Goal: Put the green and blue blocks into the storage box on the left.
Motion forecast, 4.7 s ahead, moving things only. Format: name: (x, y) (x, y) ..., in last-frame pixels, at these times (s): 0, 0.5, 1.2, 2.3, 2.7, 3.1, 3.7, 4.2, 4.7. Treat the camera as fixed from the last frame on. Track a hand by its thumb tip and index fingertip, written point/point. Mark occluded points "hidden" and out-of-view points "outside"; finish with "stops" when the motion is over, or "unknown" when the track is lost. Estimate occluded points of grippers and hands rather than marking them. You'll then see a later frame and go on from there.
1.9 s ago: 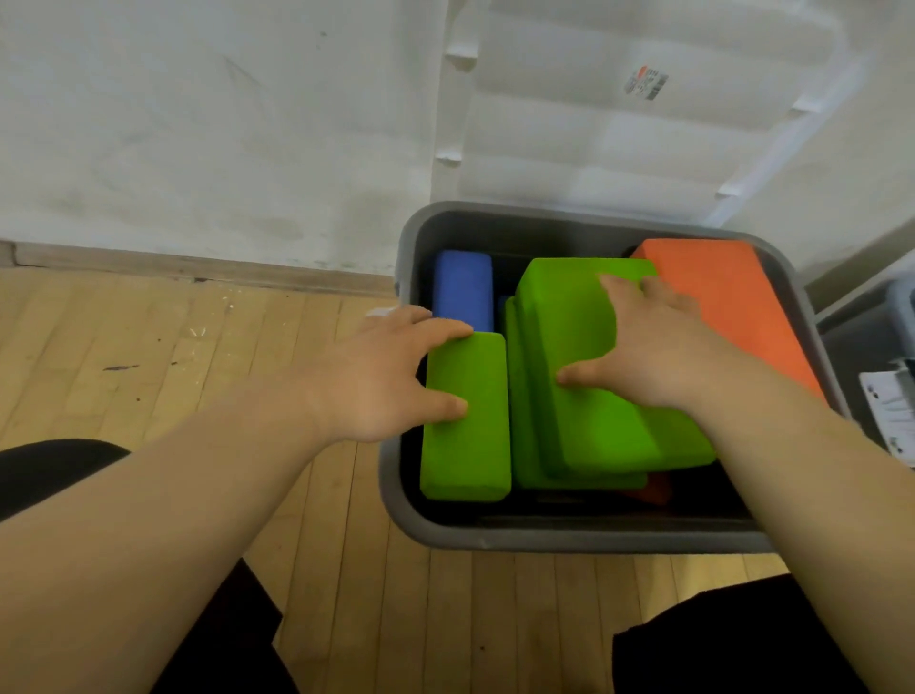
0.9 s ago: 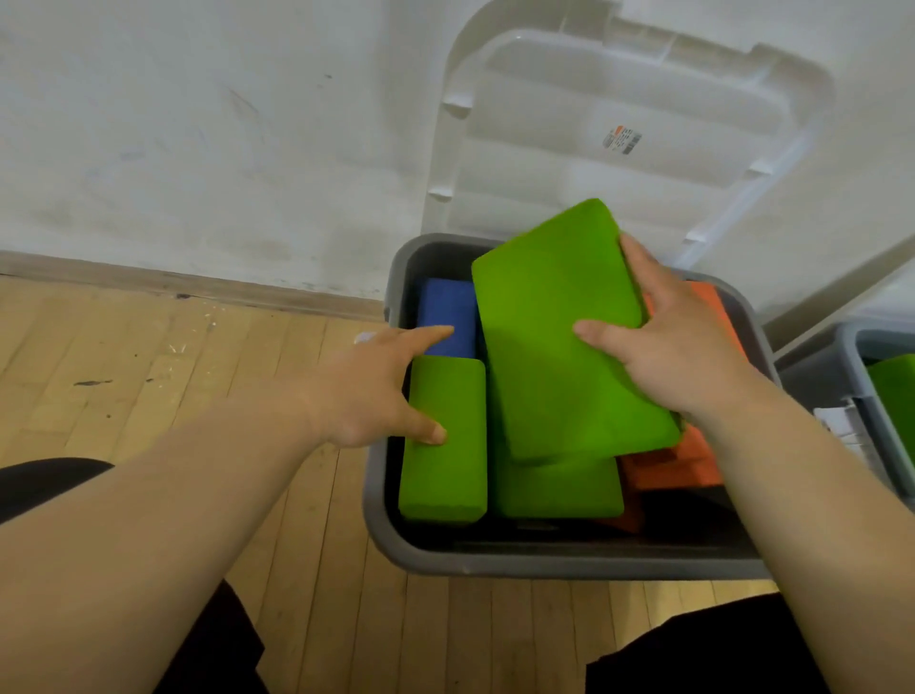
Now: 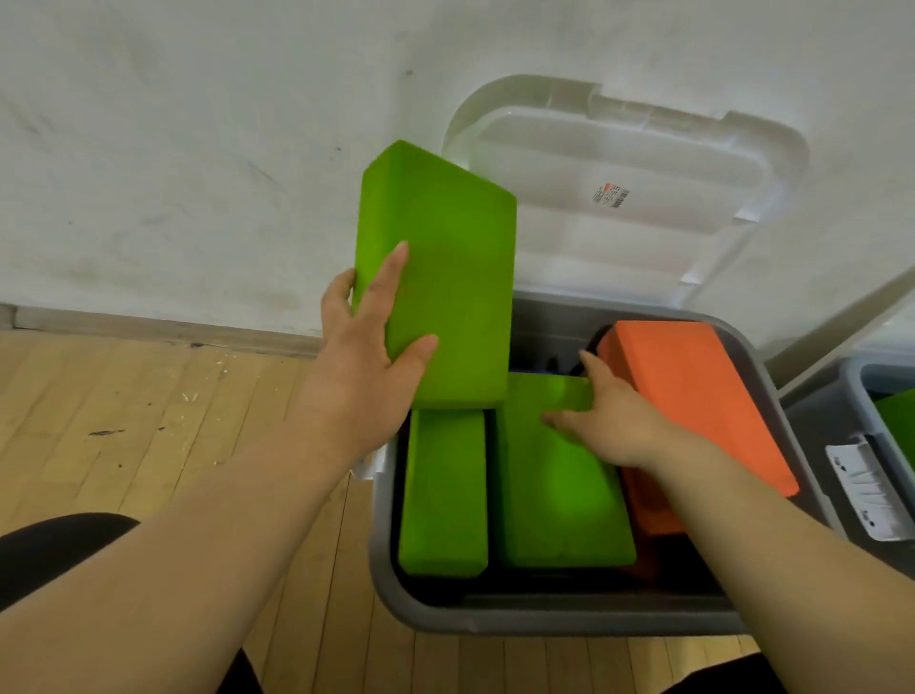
green foam block: (436, 279) (440, 280) (443, 270) (753, 365) (771, 369) (809, 378) stops
green foam block: (560, 469) (547, 465) (709, 394) (681, 420) stops
blue foam block: hidden hidden (540, 457) (540, 457) (540, 457) (540, 457) (518, 442) (525, 417) (567, 262)
left hand: (434, 335)/(404, 239) (434, 349)/(400, 247) (462, 342)/(450, 244) (848, 408)/(770, 297) (554, 418)/(536, 341) (491, 445)/(471, 381) (464, 419)/(464, 369) (470, 415)/(464, 364) (507, 359)/(447, 264)
right hand: (541, 417)/(582, 353) (537, 406)/(580, 335) (716, 306)/(742, 249) (884, 381)/outside (783, 345)/(848, 261) (520, 414)/(538, 383) (516, 425)/(567, 397) (520, 405)/(563, 351) (603, 294)/(679, 214)

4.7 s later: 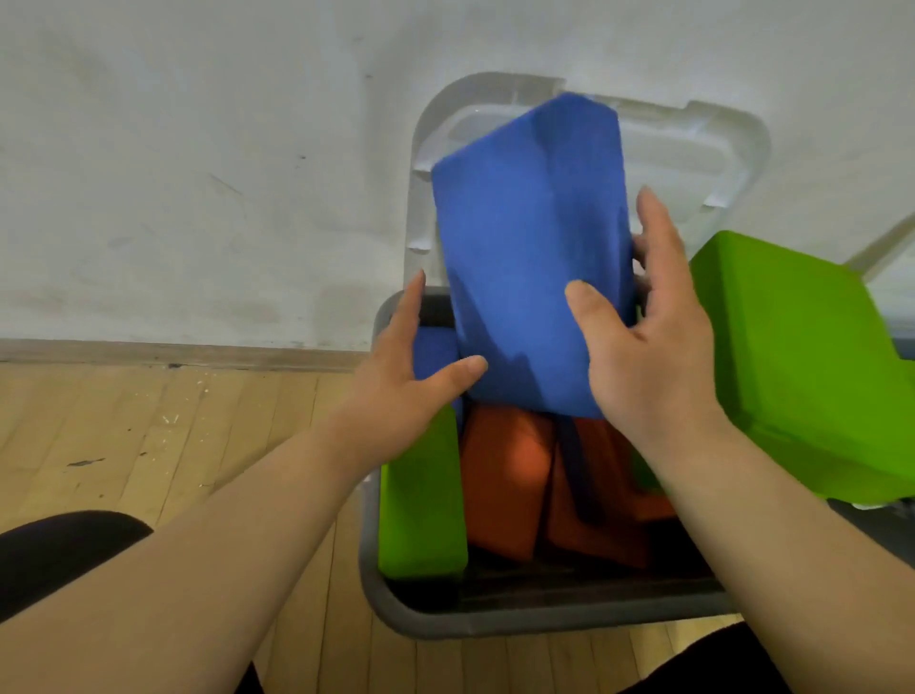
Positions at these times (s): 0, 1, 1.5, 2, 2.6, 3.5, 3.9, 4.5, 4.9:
blue foam block: (536, 258) (434, 281) stops
orange foam block: (505, 479) (512, 476) (511, 454) (513, 434) (518, 433) (519, 440) (507, 436) (511, 435) (518, 440)
left hand: (485, 359)/(419, 267) (416, 352)/(368, 259) (419, 350)/(370, 262) (416, 349)/(363, 262) (418, 347)/(366, 262) (420, 344)/(362, 260) stops
right hand: (575, 288)/(642, 204) (499, 499)/(534, 473) (499, 454)/(565, 439) (510, 421)/(559, 401) (529, 410)/(535, 385) (527, 408)/(562, 390) (491, 454)/(533, 410) (514, 388)/(529, 373) (514, 399)/(543, 359)

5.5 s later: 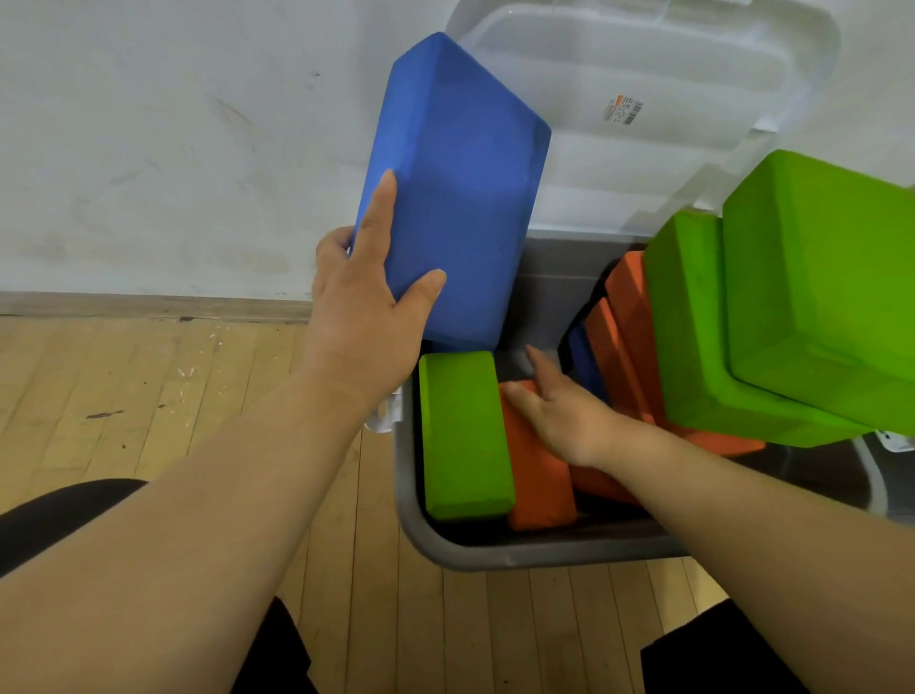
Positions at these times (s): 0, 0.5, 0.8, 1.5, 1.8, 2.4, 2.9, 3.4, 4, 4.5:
blue foam block: (450, 197) (501, 189) (571, 205) (590, 253) (571, 261) (561, 251) (515, 299) (514, 313) (507, 314) (521, 318)
orange foam block: (538, 458) (558, 418) (558, 418) (558, 418) (558, 418) (558, 418) (558, 418) (558, 418) (558, 418) (540, 442)
left hand: (431, 271)/(375, 172) (468, 261)/(403, 190) (510, 387)/(477, 301) (496, 397)/(486, 329) (500, 397)/(489, 329) (489, 393)/(494, 325) (473, 401)/(428, 304) (478, 414)/(438, 315) (462, 419)/(430, 319) (475, 416)/(439, 322)
right hand: (503, 381)/(528, 343) (532, 291)/(554, 227) (607, 229)/(719, 133) (593, 232)/(669, 163) (569, 283)/(632, 167) (564, 197)/(603, 132) (518, 285)/(520, 251) (508, 304)/(521, 269) (499, 343)/(522, 296) (525, 413)/(548, 361)

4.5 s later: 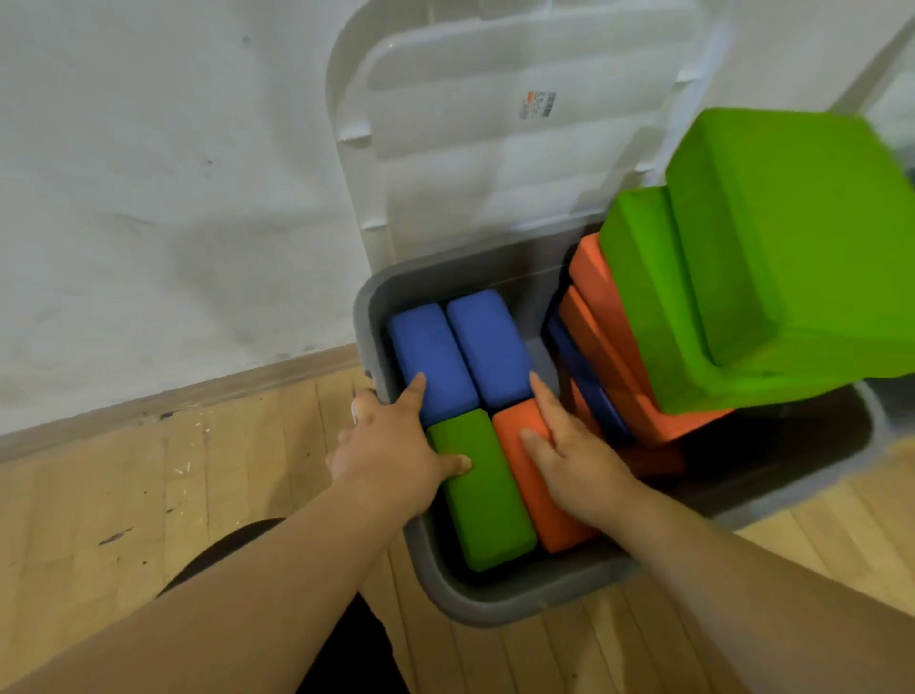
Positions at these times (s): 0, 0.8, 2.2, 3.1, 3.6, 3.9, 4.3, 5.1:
green foam block: (793, 240) (793, 240) (747, 203) (494, 322) (484, 323) (485, 328) (500, 322) (492, 318)
green foam block: (665, 315) (665, 315) (647, 271) (519, 458) (569, 334) stops
orange foam block: (608, 308) (608, 308) (608, 308) (608, 308) (675, 318) (665, 314) (652, 316) (730, 287)
left hand: (475, 456)/(414, 368) (478, 447)/(419, 333) (706, 363)/(645, 248) (607, 427)/(520, 334) (664, 383)/(576, 277) (660, 377)/(565, 277) (660, 375)/(570, 275) (636, 370)/(560, 273)
right hand: (524, 433)/(532, 373) (513, 416)/(506, 360) (876, 253)/(859, 173) (599, 308)/(584, 248) (678, 340)/(736, 253) (677, 348)/(728, 261) (682, 365)/(706, 294) (744, 306)/(785, 224)

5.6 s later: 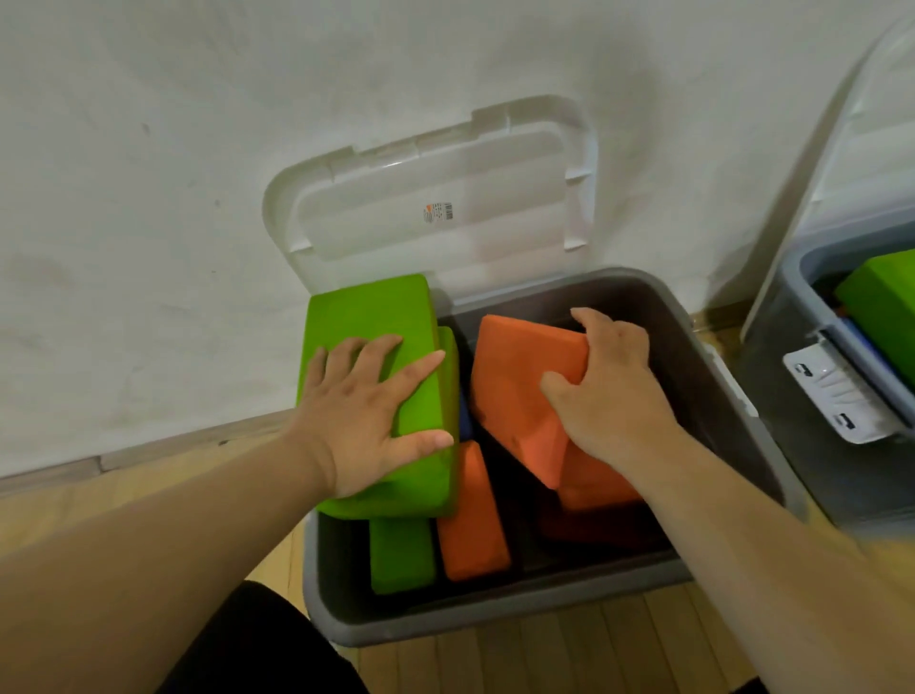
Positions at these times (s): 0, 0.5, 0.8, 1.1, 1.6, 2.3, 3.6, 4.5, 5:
green foam block: (375, 393) (359, 387) (364, 382) (360, 379) (355, 384) (362, 394) (351, 398) (344, 399) (353, 394)
orange foam block: (532, 393) (501, 380) (490, 395) (483, 389) stops
orange foam block: (598, 475) (598, 475) (598, 475) (598, 475) (586, 415) (597, 396) (546, 455) (521, 474) (504, 471)
left hand: (449, 432)/(440, 347) (436, 430)/(427, 345) (444, 424)/(437, 337) (438, 426)/(432, 338) (440, 422)/(434, 333) (448, 423)/(436, 335) (440, 425)/(431, 333) (416, 412)/(421, 338) (427, 406)/(427, 338)
right hand: (544, 374)/(578, 305) (503, 352)/(539, 285) (477, 366)/(491, 339) (473, 364)/(486, 333) (572, 445)/(654, 383) (621, 382)/(694, 309) (522, 374)/(542, 315) (520, 412)/(543, 346) (472, 444)/(513, 359)

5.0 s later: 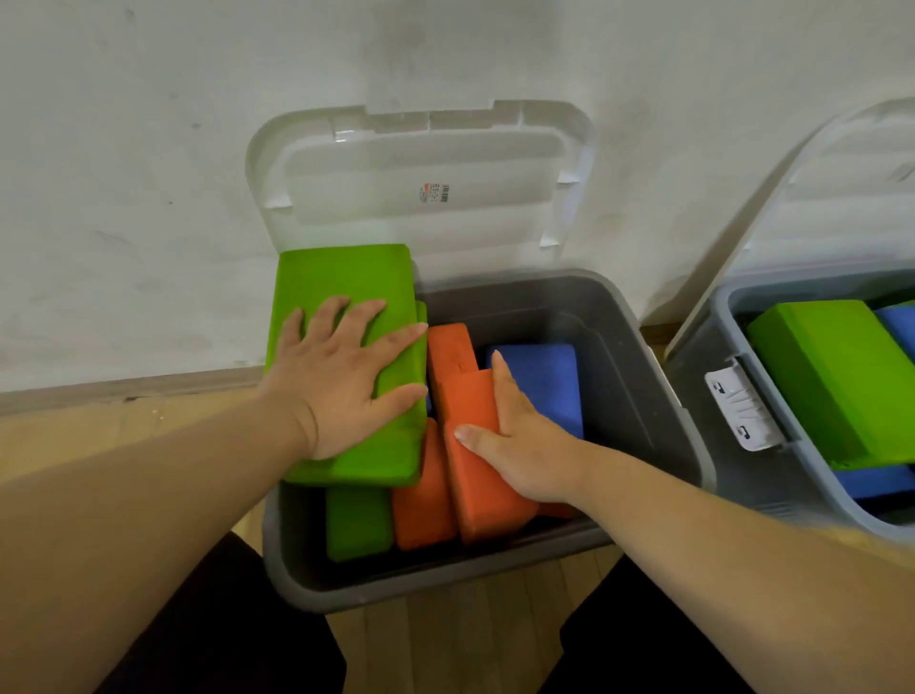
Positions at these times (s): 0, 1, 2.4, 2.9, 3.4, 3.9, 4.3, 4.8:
green foam block: (346, 361) (357, 351) (362, 426) stops
blue foam block: (540, 389) (542, 379) (484, 281) (492, 272) (471, 285) (438, 309) (402, 315) (404, 310)
orange foam block: (558, 508) (558, 508) (539, 441) (538, 421) (585, 363) (551, 413) (561, 415) (634, 411)
left hand: (425, 381)/(420, 314) (479, 398)/(453, 310) (481, 381)/(469, 283) (478, 373)/(463, 279) (483, 373)/(471, 277) stops
right hand: (454, 424)/(497, 347) (546, 397)/(580, 360) (544, 442)/(594, 403) (537, 434)/(579, 402) (594, 346)/(625, 312) (525, 454)/(558, 337) (577, 444)/(596, 316) (644, 302)/(664, 259)

